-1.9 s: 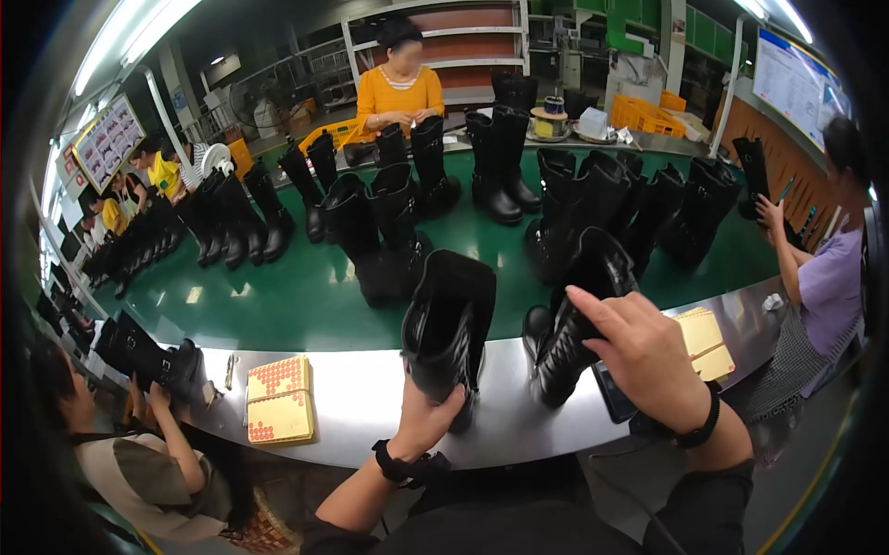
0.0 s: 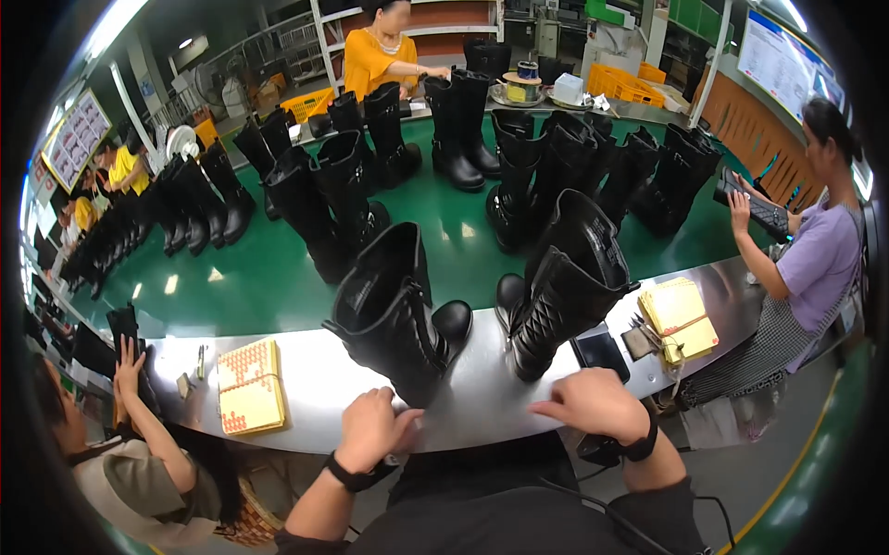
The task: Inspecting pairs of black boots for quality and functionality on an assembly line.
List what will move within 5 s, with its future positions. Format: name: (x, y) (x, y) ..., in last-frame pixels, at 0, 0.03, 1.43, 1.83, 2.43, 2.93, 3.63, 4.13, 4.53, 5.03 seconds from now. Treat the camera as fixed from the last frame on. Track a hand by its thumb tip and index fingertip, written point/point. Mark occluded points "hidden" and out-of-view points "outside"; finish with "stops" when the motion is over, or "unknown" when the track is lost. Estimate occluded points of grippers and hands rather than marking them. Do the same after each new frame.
tall black buckled boot: (399, 319) (399, 319) (399, 319) (410, 311) (432, 384) (417, 246) (422, 245) (423, 245) (418, 243) (412, 234)
tall black buckled boot: (558, 291) (558, 291) (566, 301) (553, 311) (504, 367) (500, 244) (504, 233) (506, 233) (514, 229) (522, 219)
left hand: (426, 410)/(408, 399) (426, 416)/(406, 411) (472, 430)/(450, 442) (458, 381)/(443, 361) (423, 343)/(445, 333) (396, 331)/(438, 318) (399, 332)/(426, 311) (401, 332)/(421, 312) (400, 333)/(403, 307) (400, 329)/(385, 308)
right hand: (524, 407)/(539, 391) (542, 403)/(563, 386) (538, 386)/(540, 343) (502, 389)/(514, 357) (532, 312)/(493, 314) (554, 324)/(518, 316) (550, 316)/(519, 307) (552, 318)/(522, 306) (546, 322)/(528, 303) (549, 323)/(536, 307)

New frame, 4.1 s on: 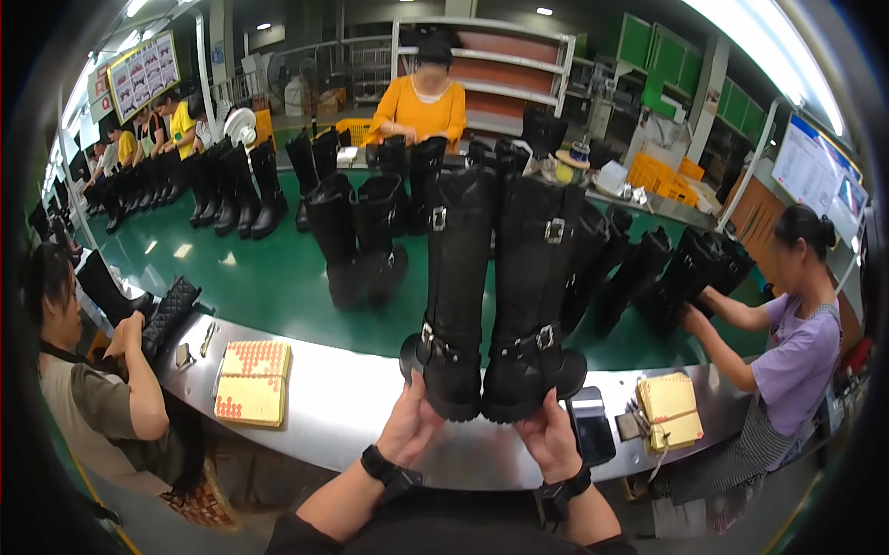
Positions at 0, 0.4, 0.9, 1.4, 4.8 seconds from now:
tall black buckled boot: (453, 298) (448, 295) (445, 288) (449, 320) (388, 340)
tall black buckled boot: (531, 305) (539, 304) (548, 296) (490, 323) (554, 445)
left hand: (415, 372)/(435, 358) (415, 372)/(421, 350) (417, 369)/(404, 346) (413, 378)/(451, 373) (364, 396)/(397, 391)
right hand: (554, 389)/(529, 374) (549, 392)/(535, 373) (550, 393)/(541, 378) (514, 399)/(532, 379) (689, 373)/(690, 368)

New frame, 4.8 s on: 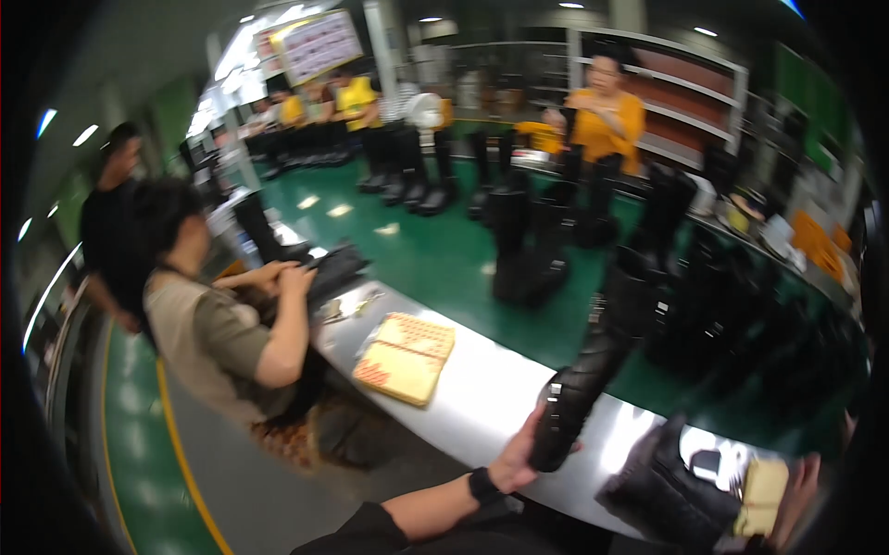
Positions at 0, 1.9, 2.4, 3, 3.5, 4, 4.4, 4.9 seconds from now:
tall black buckled boot: (594, 361) (610, 363) (628, 382) (614, 384) (628, 427) (645, 432) (806, 239) hidden
tall black buckled boot: (674, 497) hidden hidden (671, 420) (661, 391) (663, 398) (811, 307) hidden
left hand: (539, 405)/(571, 409) (546, 402)/(575, 398) (556, 414)/(585, 416) (544, 418)/(570, 427) (551, 425)/(579, 432) (567, 433)/(593, 441) (563, 374)/(587, 387) (566, 375)/(578, 374)

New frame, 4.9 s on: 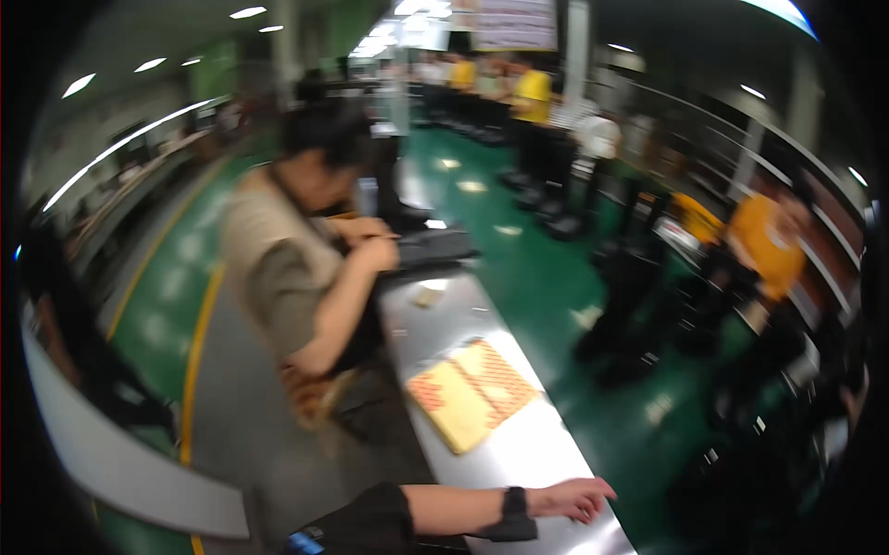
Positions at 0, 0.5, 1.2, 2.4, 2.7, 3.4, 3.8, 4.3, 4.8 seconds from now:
tall black buckled boot: hidden hidden (728, 460) (605, 478) (601, 480) (658, 549) outside (640, 542) (613, 493)
tall black buckled boot: hidden hidden (743, 490) outside stops
left hand: (603, 494)/(613, 497) (595, 497)/(606, 499) (591, 481)/(599, 489) (561, 506)/(586, 490) (557, 496)/(580, 480) outside/(622, 509) outside outside outside/(560, 546)

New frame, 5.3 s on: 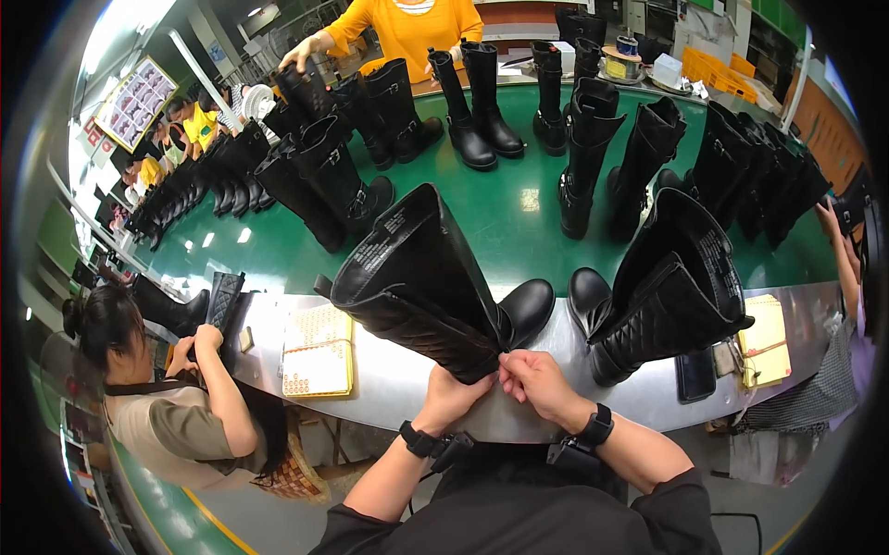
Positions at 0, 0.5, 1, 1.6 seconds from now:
tall black buckled boot: (431, 291) (457, 293) (466, 294) (462, 304)
left hand: (491, 375)/(488, 356) (493, 375)/(493, 361) (504, 375)/(493, 352) (616, 319)/(602, 287)
right hand: (503, 353)/(501, 377) (507, 363)/(507, 384) (510, 338)/(505, 365) (719, 385)/(713, 380)

